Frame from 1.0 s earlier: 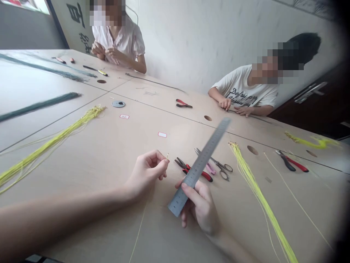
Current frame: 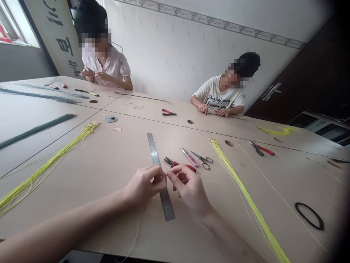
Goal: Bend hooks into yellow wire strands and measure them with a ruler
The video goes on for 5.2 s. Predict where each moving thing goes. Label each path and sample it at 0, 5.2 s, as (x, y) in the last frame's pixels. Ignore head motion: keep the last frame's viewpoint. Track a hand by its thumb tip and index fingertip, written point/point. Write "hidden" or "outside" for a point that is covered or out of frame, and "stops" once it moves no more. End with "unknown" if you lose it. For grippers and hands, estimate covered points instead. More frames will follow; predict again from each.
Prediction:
yellow wire strand with hook: (166, 175) outside
right hand: (168, 172)/(169, 177) (257, 220)/(255, 202)

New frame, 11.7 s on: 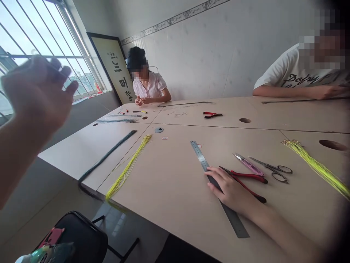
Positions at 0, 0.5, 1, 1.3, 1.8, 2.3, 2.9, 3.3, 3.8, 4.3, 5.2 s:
yellow wire strand with hook: hidden hidden hidden hidden (223, 172) (223, 178) (222, 177) (219, 175) (220, 180) (222, 179) (221, 177)
right hand: (209, 182)/(204, 176) (209, 182)/(204, 177) (210, 182)/(204, 177) (212, 183)/(206, 179) (228, 169)/(223, 168) (224, 173)/(223, 178) (222, 171)/(223, 175) (223, 176)/(221, 178) (223, 181)/(223, 183) stops

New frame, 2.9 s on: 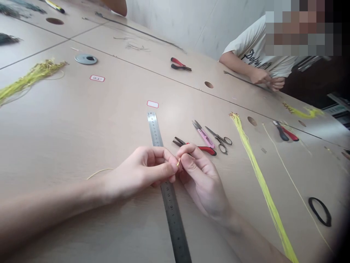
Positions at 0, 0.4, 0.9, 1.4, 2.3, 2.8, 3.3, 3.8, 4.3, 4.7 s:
red and black pliers: (191, 147) (191, 147) (191, 147) (191, 147) (191, 147) (191, 147) (191, 147) (188, 149) (200, 143) (191, 157)
yellow wire strand with hook: (178, 163) (175, 158) (174, 164) (177, 162) (176, 160) (177, 161) (176, 164) (170, 152) (168, 149) (169, 151)
left hand: (183, 163)/(176, 174) (179, 164)/(171, 172) (175, 170)/(169, 176) (178, 166)/(175, 175) (176, 162)/(174, 173) (176, 164)/(174, 175) (177, 165)/(172, 175) (174, 150)/(166, 162) (172, 148)/(165, 160) (171, 151)/(164, 161)
right hand: (182, 153)/(181, 159) (181, 161)/(178, 164) (177, 165)/(177, 171) (179, 163)/(178, 170) (180, 162)/(177, 169) (181, 163)/(181, 175) (181, 164)/(182, 178) (184, 156)/(191, 141) (195, 149)/(195, 139) (188, 151)/(188, 153)

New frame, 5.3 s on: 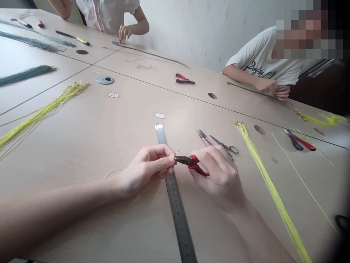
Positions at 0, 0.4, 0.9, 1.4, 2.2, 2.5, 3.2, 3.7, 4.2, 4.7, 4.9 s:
red and black pliers: (194, 163) (194, 163) (194, 163) (192, 170) (187, 175) (190, 168) (193, 163) (191, 162) (190, 158) stops
yellow wire strand with hook: (175, 159) (175, 158) (175, 156) (176, 173) (176, 181) (168, 158) (170, 155) (173, 152) (175, 150) (181, 159) (182, 164)
left hand: (177, 158)/(172, 166) (178, 158)/(173, 166) (178, 154)/(171, 166) (169, 177)/(170, 191) (172, 198)/(161, 214) (160, 147)/(157, 172) (168, 147)/(170, 158) (174, 147)/(171, 160) (176, 149)/(174, 160) (181, 158)/(176, 169) (181, 164)/(175, 175)
right hand: (188, 160)/(189, 160) (189, 160)/(190, 160) (191, 161)/(189, 162) (180, 172)/(181, 175) (177, 179)/(179, 185) (184, 171)/(184, 176) (191, 166)/(189, 169) (187, 164)/(188, 168) (184, 160)/(187, 149) (188, 162)/(185, 156) (187, 167)/(182, 164)

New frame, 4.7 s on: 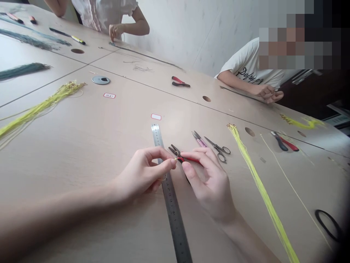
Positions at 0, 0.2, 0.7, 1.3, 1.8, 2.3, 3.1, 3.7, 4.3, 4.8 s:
yellow wire strand with hook: (176, 159) (178, 163) (178, 167) (180, 169) (181, 171) (181, 170) (182, 170) (181, 169) (180, 172) (179, 174)
left hand: (176, 158)/(172, 169) (177, 164)/(171, 175) (177, 169)/(168, 178) (178, 171)/(171, 180) (180, 175)/(173, 183) (179, 173)/(172, 181) (180, 172)/(173, 182) (180, 169)/(173, 179) (180, 175)/(173, 184) (175, 180)/(170, 187)
right hand: (184, 162)/(180, 156) (182, 167)/(177, 164) (181, 169)/(179, 174) (183, 171)/(183, 178) (184, 173)/(185, 180) (190, 168)/(187, 175) (184, 171)/(183, 178) (188, 167)/(185, 175) (184, 167)/(185, 176) (182, 170)/(186, 180)

